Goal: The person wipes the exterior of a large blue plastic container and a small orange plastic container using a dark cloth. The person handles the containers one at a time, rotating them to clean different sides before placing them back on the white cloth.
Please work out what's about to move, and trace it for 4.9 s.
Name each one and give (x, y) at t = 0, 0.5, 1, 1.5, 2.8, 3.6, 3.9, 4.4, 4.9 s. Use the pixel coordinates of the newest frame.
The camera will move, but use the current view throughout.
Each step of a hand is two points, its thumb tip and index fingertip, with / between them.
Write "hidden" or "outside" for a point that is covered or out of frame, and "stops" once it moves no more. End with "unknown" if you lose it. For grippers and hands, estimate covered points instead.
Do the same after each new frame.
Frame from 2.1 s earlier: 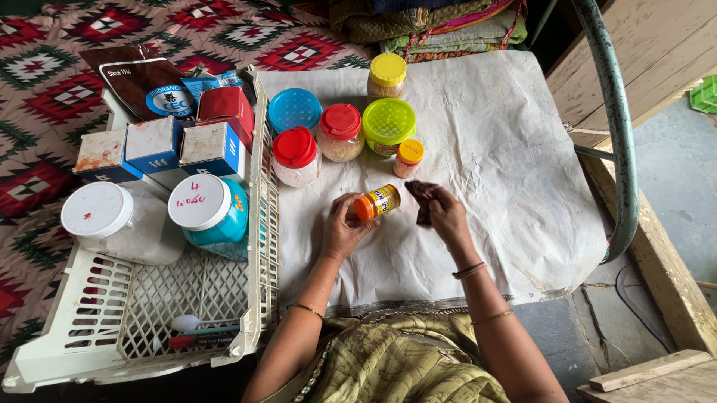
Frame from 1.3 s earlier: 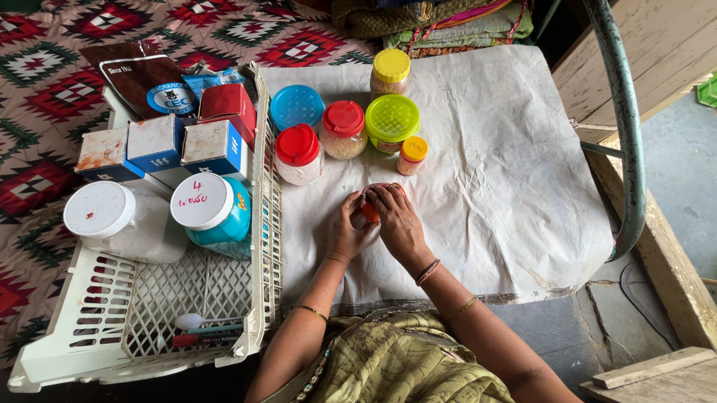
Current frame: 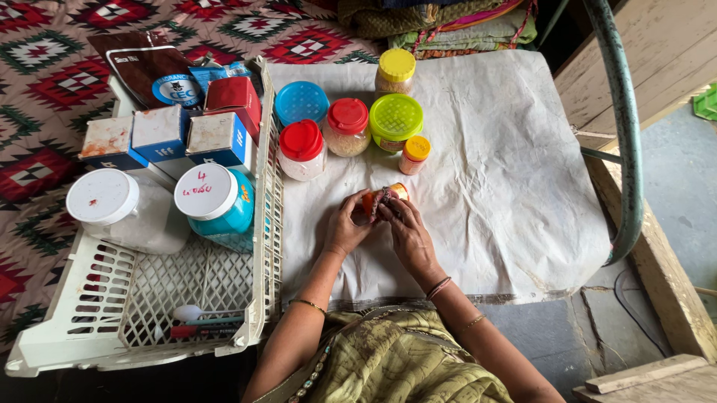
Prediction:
dark maroon cloth: (384, 201) (381, 191) (401, 189) (388, 197) (399, 196) (376, 205) (387, 203) (404, 198) (380, 204)
right hand: (394, 225)/(380, 205) (391, 207)/(379, 186) (408, 195)/(400, 183) (400, 220)/(390, 200) (402, 201)/(396, 186) (388, 221)/(377, 195) (386, 206)/(379, 187) (408, 200)/(402, 188) (394, 230)/(379, 205)

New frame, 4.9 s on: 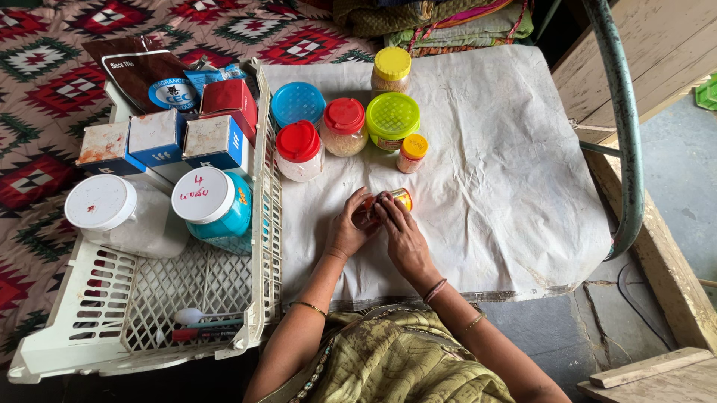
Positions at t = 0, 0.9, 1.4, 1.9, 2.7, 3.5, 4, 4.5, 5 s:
dark maroon cloth: (379, 204) (407, 196) (392, 191) (376, 186) (418, 204) (393, 190) (411, 204) (396, 195) (374, 192)
left hand: (382, 223)/(363, 188) (380, 223)/(370, 193) (377, 219)/(360, 189) (380, 219)/(365, 191) (379, 220)/(362, 190) (377, 219)/(370, 194) (382, 221)/(370, 201) (382, 222)/(367, 195) (380, 222)/(365, 195)
right hand: (393, 229)/(377, 205) (415, 201)/(410, 191) (399, 214)/(390, 196) (391, 202)/(378, 182) (420, 205)/(415, 200) (400, 197)/(389, 186) (416, 205)/(412, 197) (405, 210)/(398, 200) (384, 204)/(375, 189)

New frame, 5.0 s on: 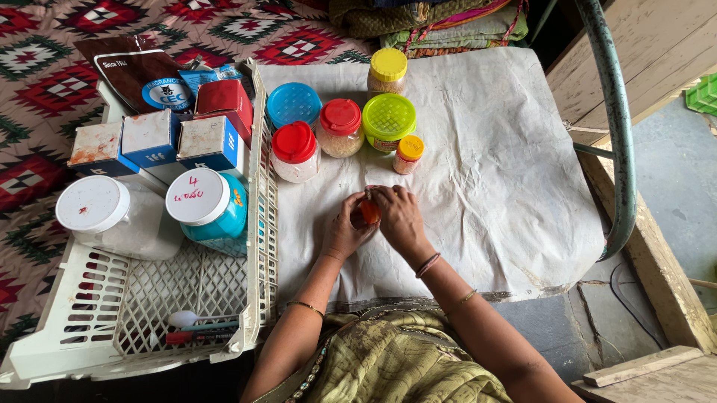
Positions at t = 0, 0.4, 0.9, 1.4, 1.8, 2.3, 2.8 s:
dark maroon cloth: (372, 193) (397, 198) (416, 198) (378, 190) (394, 193) (414, 207) (376, 195)
right hand: (382, 204)/(373, 190) (402, 200)/(397, 193) (419, 204)/(419, 195) (385, 213)/(373, 190) (405, 200)/(392, 187) (419, 205)/(416, 198) (385, 217)/(372, 195)

